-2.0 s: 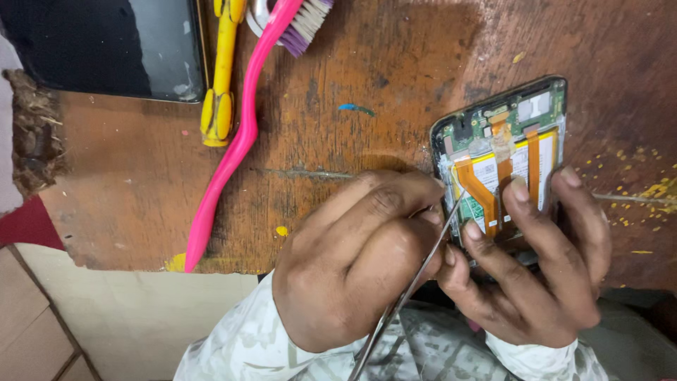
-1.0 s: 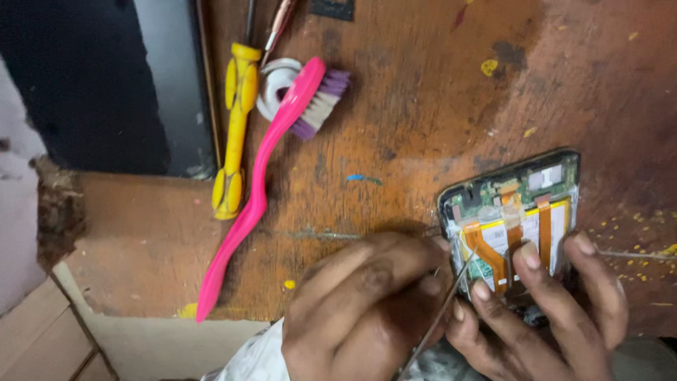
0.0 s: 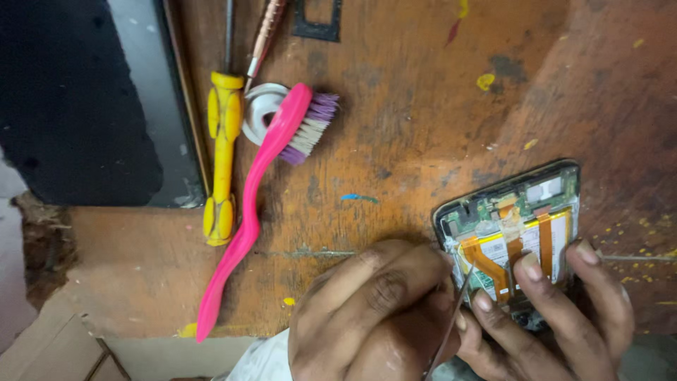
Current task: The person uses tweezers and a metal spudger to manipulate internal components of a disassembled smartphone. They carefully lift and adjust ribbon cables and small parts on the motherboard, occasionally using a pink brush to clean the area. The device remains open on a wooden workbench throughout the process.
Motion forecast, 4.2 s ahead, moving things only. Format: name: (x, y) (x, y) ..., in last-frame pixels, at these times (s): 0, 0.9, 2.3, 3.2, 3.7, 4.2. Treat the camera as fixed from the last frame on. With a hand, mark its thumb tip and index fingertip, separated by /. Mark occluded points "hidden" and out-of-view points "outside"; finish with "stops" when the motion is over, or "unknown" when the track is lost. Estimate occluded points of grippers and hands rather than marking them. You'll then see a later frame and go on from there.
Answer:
metal tweezers: (444, 339) (456, 348) (446, 347) (461, 337) (446, 346) (404, 375)
opened smartphone with exposed battery: (512, 249) (528, 239) (512, 240) (507, 234) (512, 241) (504, 233)
left hand: (478, 287)/(441, 286) (468, 302)/(454, 291) (488, 311)/(438, 298) (482, 300)/(445, 292) (496, 316)/(443, 309) (479, 310)/(435, 318)
right hand: (464, 313)/(482, 296) (469, 308)/(489, 289) (455, 308)/(479, 293) (458, 309)/(481, 285) (464, 311)/(484, 293) (468, 297)/(484, 284)

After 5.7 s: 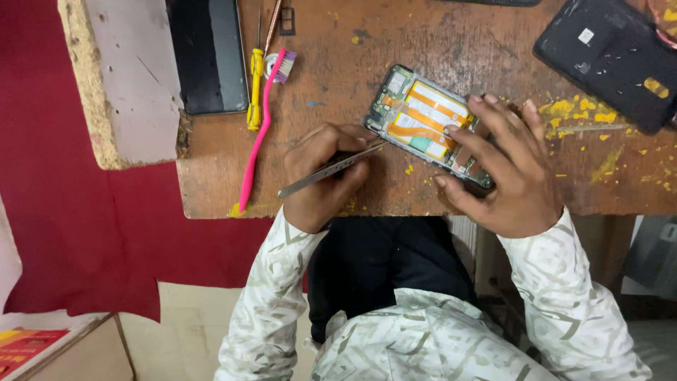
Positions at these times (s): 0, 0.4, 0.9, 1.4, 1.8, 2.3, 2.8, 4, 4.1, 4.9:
metal tweezers: (330, 170) (319, 134) (322, 139) stops
left hand: (363, 161)/(357, 149) (358, 138)/(345, 135) (361, 144)/(349, 139) stops
right hand: (445, 179)/(456, 135) (438, 179)/(465, 123) (440, 178)/(467, 128) (440, 178)/(465, 129) (440, 177)/(466, 129) (440, 177)/(464, 128) (440, 176)/(467, 132) stops

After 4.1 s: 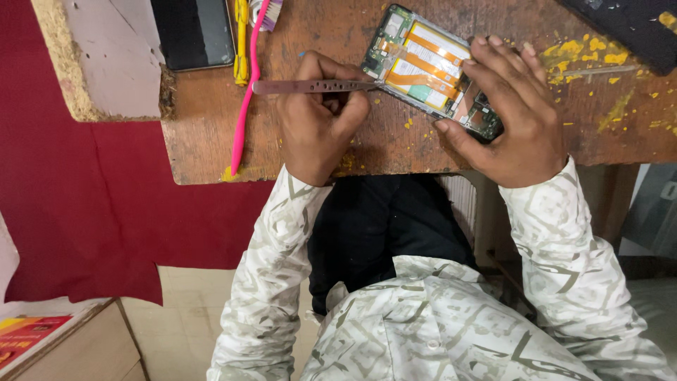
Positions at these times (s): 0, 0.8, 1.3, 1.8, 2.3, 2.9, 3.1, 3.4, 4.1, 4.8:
metal tweezers: (314, 86) (316, 89) (255, 60) (321, 55) stops
pink toothbrush: (254, 78) (254, 78) (254, 78) (252, 81) (351, 136) (376, 149) (383, 159) (380, 158) (375, 154) (355, 129)
opened smartphone with exposed battery: (433, 71) (433, 71) (433, 70) (439, 68) (438, 63) (443, 65) (444, 65) (456, 69) (456, 69) (447, 65)
left hand: (356, 90)/(345, 82) (358, 89)/(348, 80) (299, 94)/(255, 40) (251, 117)/(231, 114) (346, 192)/(341, 157) (353, 195)/(358, 158) (358, 199)/(364, 162) (358, 199)/(364, 160) (350, 198)/(358, 160) (347, 188)/(345, 148)
right hand: (443, 122)/(471, 71) (442, 122)/(470, 71) (446, 120)/(470, 63) (450, 120)/(476, 64) (450, 117)/(479, 62) (453, 119)/(481, 59) (481, 129)/(494, 50) (546, 123)/(588, 14) (527, 114)/(552, 38) (453, 122)/(498, 46)

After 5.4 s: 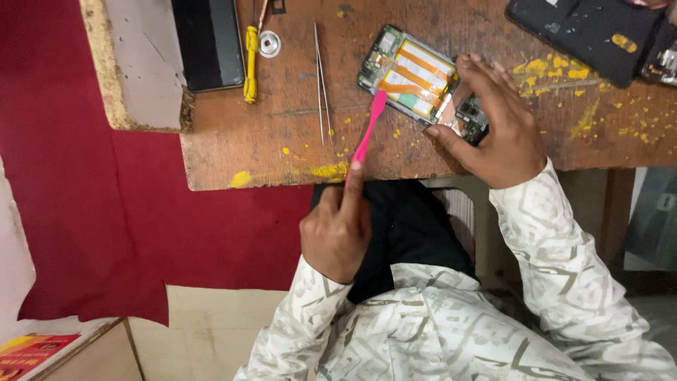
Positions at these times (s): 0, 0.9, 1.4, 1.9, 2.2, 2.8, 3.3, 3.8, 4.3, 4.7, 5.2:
metal tweezers: (320, 83) (320, 83) (320, 83) (324, 84) (316, 70) (313, 153) (332, 151) (311, 164) (319, 175) (322, 155) (330, 171)
pink toothbrush: (361, 152) (274, 85) stops
opened smartphone with exposed battery: (423, 83) (405, 59) (417, 64) (414, 64) (411, 57) (410, 68) (414, 64) (411, 64) (408, 69) stops
left hand: (350, 193)/(349, 153) (361, 94)/(351, 78) (393, 85)/(376, 66) (353, 111)/(348, 75) (334, 111)/(333, 82) (306, 133)/(296, 115) (341, 117)/(330, 108) (334, 133)/(324, 109) (326, 154)/(333, 127) (363, 102)/(347, 78) (362, 100)/(345, 95)
right hand: (431, 131)/(459, 67) (386, 98)/(392, 59) (416, 107)/(438, 53) (413, 107)/(427, 65) (386, 96)/(385, 68) (398, 120)/(403, 106) (417, 98)/(396, 76) (401, 114)/(407, 70) (404, 116)/(409, 72) (406, 117)/(404, 73) (406, 118)/(406, 77)

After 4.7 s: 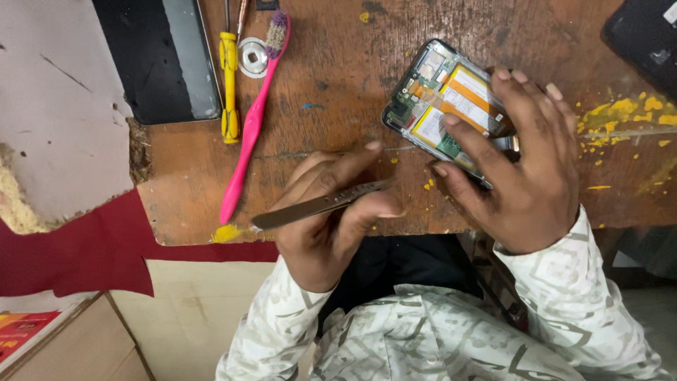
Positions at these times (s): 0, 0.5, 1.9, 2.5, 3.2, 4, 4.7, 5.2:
metal tweezers: (323, 204) (333, 209) (347, 198) stops
left hand: (398, 202)/(372, 150) (389, 173)/(366, 172) (392, 168)/(369, 170) (390, 168)/(368, 171) (388, 166)/(367, 171) (389, 166)/(370, 166) (388, 165)/(366, 170) (387, 165)/(362, 170)

